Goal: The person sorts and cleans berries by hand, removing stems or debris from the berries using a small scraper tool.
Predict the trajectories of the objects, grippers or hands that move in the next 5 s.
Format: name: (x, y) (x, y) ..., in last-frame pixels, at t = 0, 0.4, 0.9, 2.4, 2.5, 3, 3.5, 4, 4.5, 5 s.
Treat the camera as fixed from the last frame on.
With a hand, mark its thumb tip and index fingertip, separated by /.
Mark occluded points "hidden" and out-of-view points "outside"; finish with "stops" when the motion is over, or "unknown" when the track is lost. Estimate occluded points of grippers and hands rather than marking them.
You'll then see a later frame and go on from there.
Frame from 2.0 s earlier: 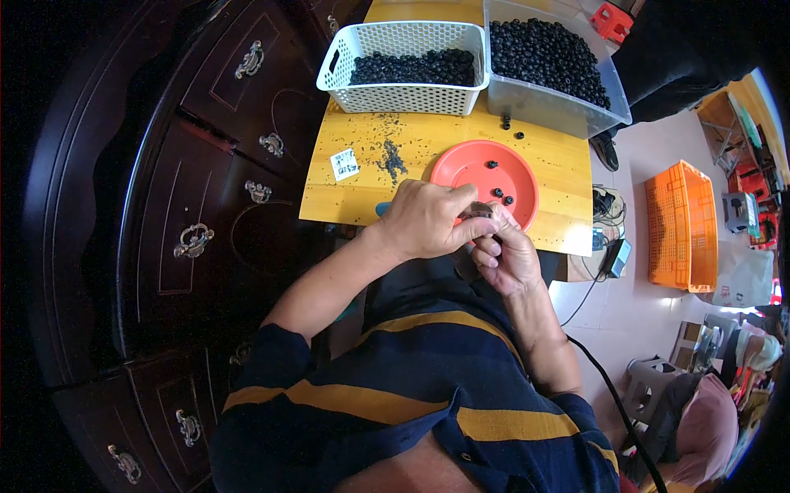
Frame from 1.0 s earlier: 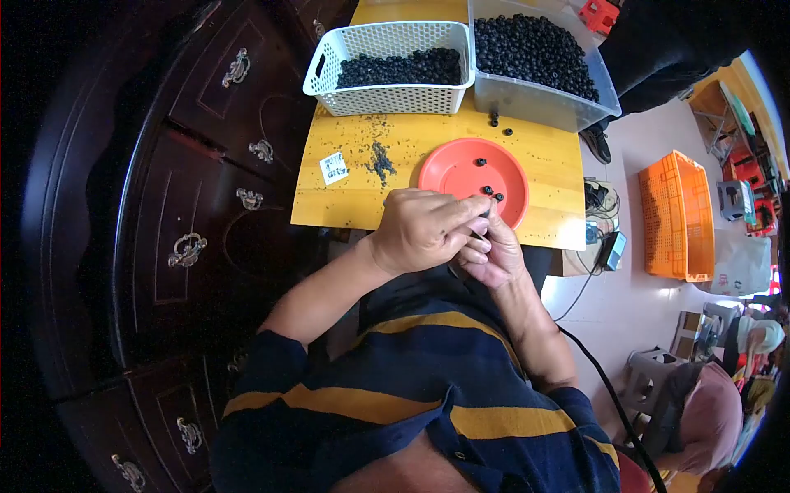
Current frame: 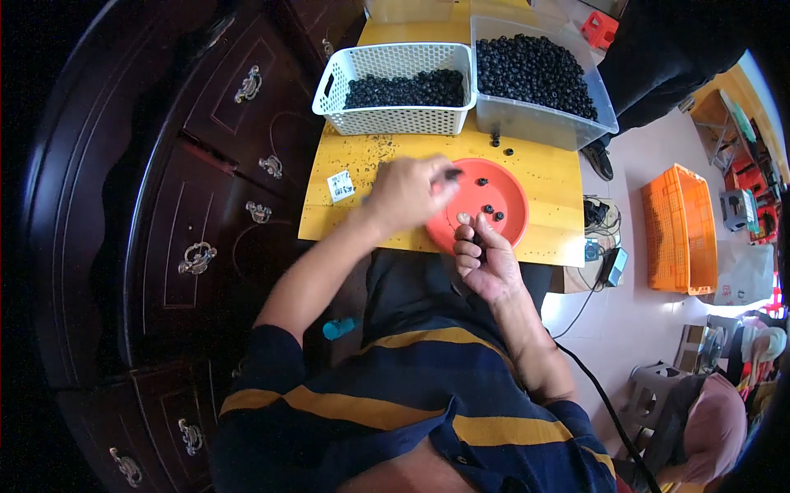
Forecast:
small scraper knife with blue handle: (449, 175) (430, 101) (465, 236) (448, 230) (451, 228) (462, 244) (464, 242) (463, 241) (460, 233) (465, 238)
black berry: hidden hidden hidden (477, 235) (476, 239) (469, 252) (470, 252) (469, 248) (468, 245) (469, 241)
left hand: (454, 184)/(450, 171) (439, 124)/(421, 117) (459, 246)/(468, 229) (470, 245)/(457, 232) (474, 251)/(452, 231) (476, 269)/(450, 241) (476, 266)/(449, 242) (477, 263)/(448, 239) stops
right hand: (487, 214)/(468, 219) (501, 209)/(472, 200) (489, 214)/(459, 208) (491, 229)/(475, 234) (490, 230)/(473, 238) (482, 238)/(466, 248) (483, 240)/(469, 249) unknown

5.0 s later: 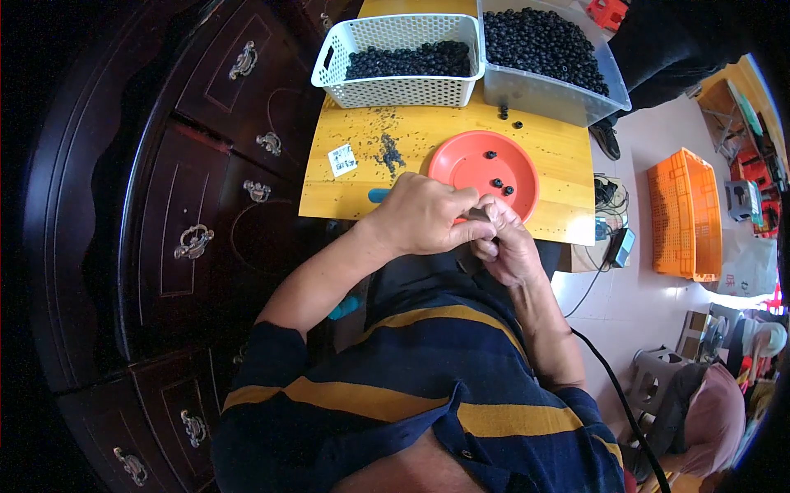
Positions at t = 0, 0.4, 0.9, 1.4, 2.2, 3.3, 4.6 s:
small scraper knife with blue handle: (475, 213) (466, 203) (475, 211) (462, 200) (408, 75) (441, 190) (458, 207)
black berry: hidden hidden hidden hidden hidden (463, 192) (474, 218)
left hand: (490, 236)/(461, 210) (488, 231)/(457, 205) (489, 230)/(459, 208) (486, 217)/(482, 197) (424, 90)/(406, 75) (465, 201)/(460, 186) (483, 235)/(452, 209)
right hand: (495, 204)/(480, 215) (494, 202)/(481, 209) (495, 201)/(483, 212) (500, 200)/(485, 206) (496, 189)/(470, 187) (481, 193)/(459, 190) (490, 199)/(473, 213)

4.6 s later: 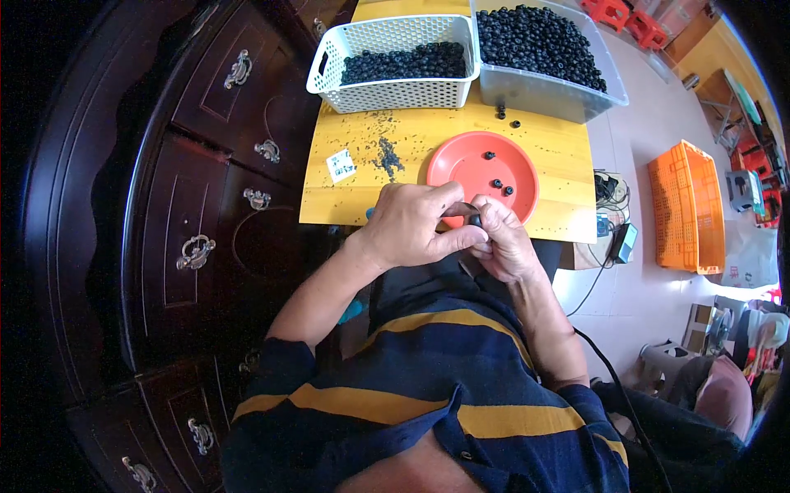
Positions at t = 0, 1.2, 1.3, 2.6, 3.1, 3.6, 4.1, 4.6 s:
small scraper knife with blue handle: (458, 210) (459, 203) (459, 202) (424, 61) (475, 211) (477, 209) (470, 200) (454, 210)
left hand: (484, 238)/(452, 212) (483, 230)/(448, 206) (482, 229)/(449, 206) (443, 88)/(420, 62) (478, 222)/(472, 209) (474, 218)/(468, 206) (476, 211)/(465, 200) (477, 213)/(481, 199)
right hand: (489, 200)/(473, 215) (485, 197)/(479, 213) (485, 197)/(478, 214) (500, 186)/(466, 186) (494, 190)/(457, 188) (485, 197)/(463, 194) (488, 195)/(477, 212) (492, 195)/(479, 216)

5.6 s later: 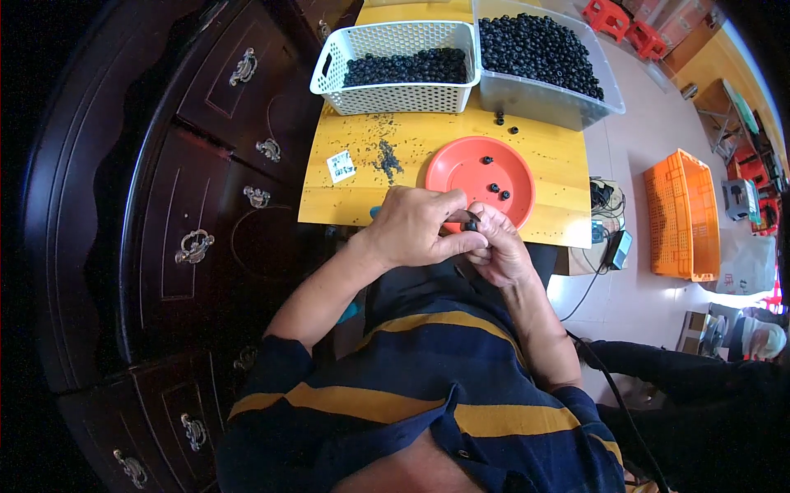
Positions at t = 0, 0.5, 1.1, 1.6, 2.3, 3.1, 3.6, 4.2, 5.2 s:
small scraper knife with blue handle: (460, 216) (462, 218) (462, 214) (447, 207) (458, 191) (463, 207) (462, 203) (449, 214) (459, 209)
black berry: (470, 226) (472, 221) (472, 217) (466, 210) hidden hidden hidden hidden hidden
left hand: (483, 243)/(455, 216) (481, 236)/(454, 217) (480, 232)/(451, 214) (468, 222)/(463, 204) (460, 206)/(455, 189) (471, 221)/(470, 203) (467, 216)/(464, 200) (467, 216)/(468, 201) (482, 234)/(451, 212)
right hand: (484, 210)/(473, 221) (483, 206)/(480, 223) (483, 206)/(480, 221) (480, 202)/(474, 215) (476, 199)/(464, 207) (494, 189)/(455, 188) (481, 200)/(462, 201) (482, 199)/(469, 211) (488, 204)/(467, 215)

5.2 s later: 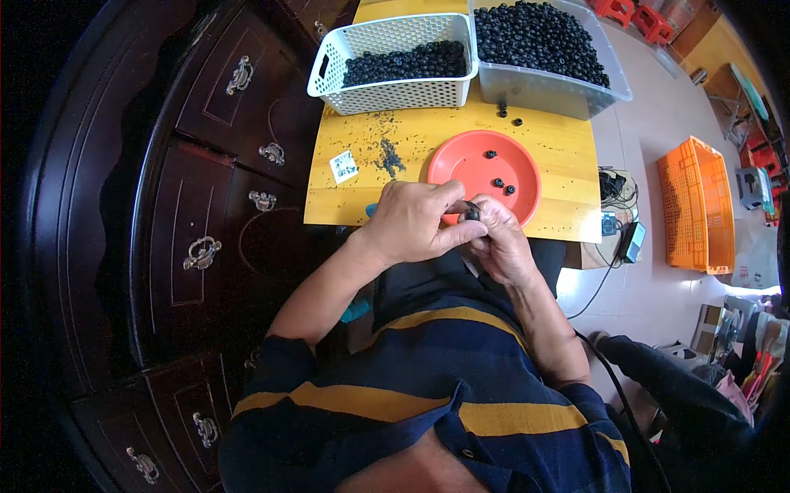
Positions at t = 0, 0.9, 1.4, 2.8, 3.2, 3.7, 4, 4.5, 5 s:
small scraper knife with blue handle: (458, 207) (461, 204) (449, 196) (384, 195) (457, 195) (439, 148) (433, 153) (426, 155) (376, 75)
black berry: (473, 216) (474, 208) (475, 204) hidden (465, 197) hidden hidden hidden hidden
left hand: (482, 233)/(451, 210) (478, 219)/(450, 206) (474, 222)/(448, 204) (465, 206)/(470, 197) (461, 200)/(461, 183) (439, 158)/(434, 146) (433, 163)/(425, 151) (425, 165)/(418, 154) (379, 85)/(371, 80)
right hand: (488, 201)/(467, 213) (482, 197)/(475, 216) (486, 194)/(475, 209) (480, 190)/(473, 203) (477, 185)/(468, 195) (489, 187)/(469, 189) stops

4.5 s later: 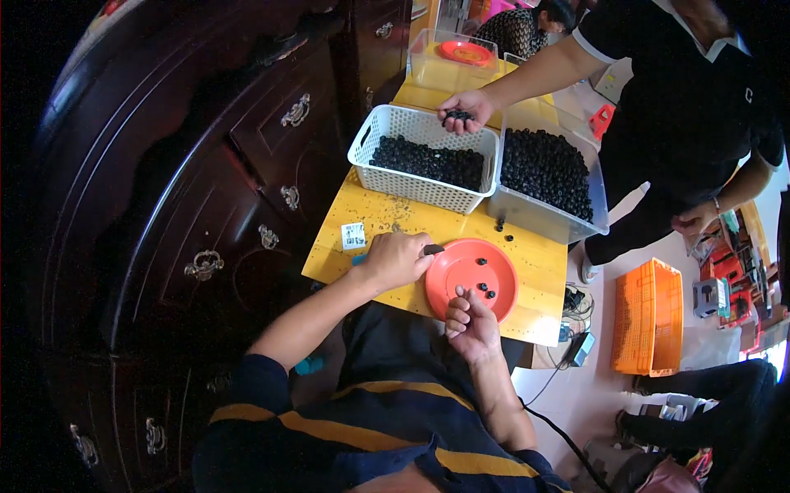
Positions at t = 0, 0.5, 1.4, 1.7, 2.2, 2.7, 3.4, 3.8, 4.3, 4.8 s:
small scraper knife with blue handle: (432, 249) (413, 166) (473, 315) (464, 314) (459, 293) (456, 294) (437, 283) (460, 283) (463, 296) (463, 299)
left hand: (429, 258)/(425, 246) (413, 176)/(407, 169) (472, 326)/(476, 309) (463, 322)/(467, 310) (457, 298)/(464, 287) (456, 301)/(461, 290) (454, 296)/(454, 298) (474, 302)/(456, 286) (476, 321)/(452, 296) (473, 318)/(451, 296)
right hand: (475, 290)/(461, 287) (479, 291)/(464, 289) (495, 285)/(465, 279) (485, 285)/(457, 277) (470, 290)/(456, 281) (466, 290)/(450, 283) (468, 299)/(458, 305) (495, 294)/(482, 298) (486, 295)/(477, 304) (482, 296)/(476, 305)

